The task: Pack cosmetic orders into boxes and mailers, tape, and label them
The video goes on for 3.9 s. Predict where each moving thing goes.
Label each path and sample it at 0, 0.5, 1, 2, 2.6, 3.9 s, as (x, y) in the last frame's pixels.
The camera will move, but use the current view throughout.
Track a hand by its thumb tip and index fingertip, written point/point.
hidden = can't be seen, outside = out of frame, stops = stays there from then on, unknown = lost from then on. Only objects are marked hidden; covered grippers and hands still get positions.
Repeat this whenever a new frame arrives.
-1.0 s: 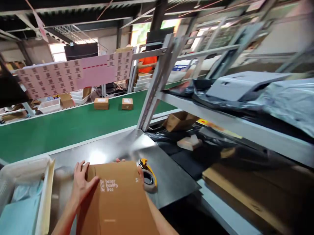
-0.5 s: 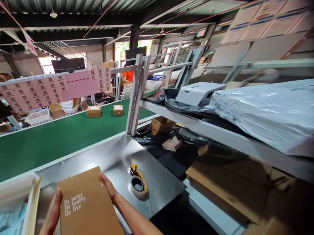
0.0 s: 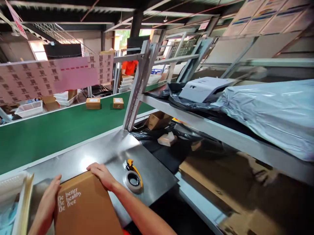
brown cardboard box: (86, 208) (87, 206) (88, 204) (78, 213) (76, 217) (89, 206)
yellow tape dispenser: (133, 178) (133, 178) (121, 184) (81, 205) (83, 206) (119, 209)
right hand: (92, 169)/(86, 170) (116, 187)/(115, 175) unknown

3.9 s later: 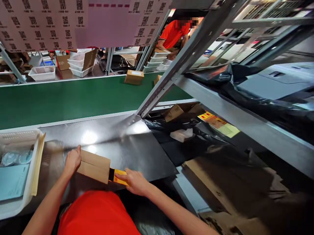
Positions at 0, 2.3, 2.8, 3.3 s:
brown cardboard box: (93, 168) (78, 169) (94, 167) (99, 177)
yellow tape dispenser: (119, 177) (134, 153) stops
light blue product box: (12, 181) (1, 169) (89, 168) (92, 178)
left hand: (80, 145)/(79, 155) outside (71, 158)/(78, 160) (69, 165)/(72, 159)
right hand: (136, 187)/(122, 177) (77, 167)/(78, 152) (94, 177)/(88, 161) (92, 180)/(86, 172)

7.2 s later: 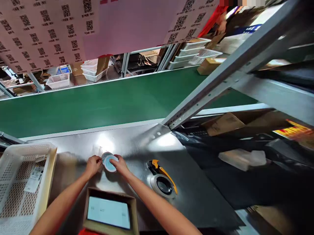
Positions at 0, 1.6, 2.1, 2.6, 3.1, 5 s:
brown cardboard box: (110, 212) (110, 212) (110, 212) (110, 212) (110, 212) (110, 192)
pair of round blue-and-white containers: hidden (89, 156) (87, 157) (87, 158) (91, 160) (102, 194)
clear bubble wrap bag: (100, 153) (88, 160) (87, 162) (87, 162) (92, 159) (104, 190)
left hand: (101, 161)/(103, 161) (97, 165)/(98, 166) (96, 175)/(100, 173) (80, 156)/(84, 149) (79, 169)/(83, 160) (87, 191)/(92, 186)

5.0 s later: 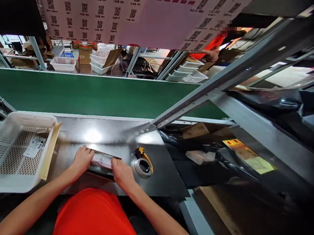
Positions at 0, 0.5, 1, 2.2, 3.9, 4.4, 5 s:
small slim cosmetic item: (42, 131) (42, 131) (42, 131) (42, 131) (42, 131) (42, 131) (42, 124)
left hand: (87, 158)/(92, 156) (90, 158)/(92, 158) (103, 178)/(103, 173) (103, 171)/(104, 169) (97, 170)/(97, 162) (42, 127)/(45, 126) (46, 128)/(42, 127)
right hand: (117, 167)/(111, 165) (117, 166)/(111, 162) (115, 166)/(112, 163) (114, 163)/(109, 158) (100, 167)/(105, 166) (125, 161)/(122, 155) (115, 169)/(115, 169)

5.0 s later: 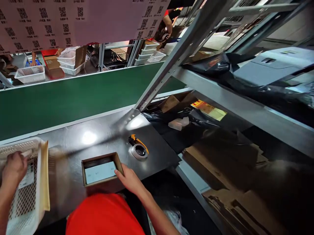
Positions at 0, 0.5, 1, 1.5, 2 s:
small slim cosmetic item: (26, 153) (99, 163) hidden hidden hidden
left hand: (32, 156)/(26, 156) (92, 167)/(95, 163) (104, 176)/(101, 166) (95, 181)/(101, 172) (95, 175)/(98, 167)
right hand: (117, 169)/(116, 168) (116, 169)/(116, 167) (107, 180)/(108, 177) (137, 149)/(138, 145) unknown

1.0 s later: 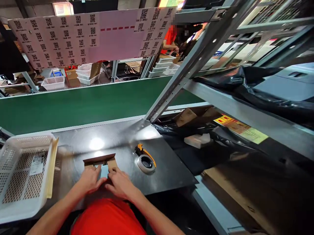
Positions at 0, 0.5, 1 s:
brown cardboard box: (101, 170) (105, 174) (105, 174)
left hand: (104, 177)/(102, 168) (95, 182)/(102, 174) (96, 176)/(99, 169)
right hand: (106, 182)/(107, 180) (141, 159)/(143, 155) unknown

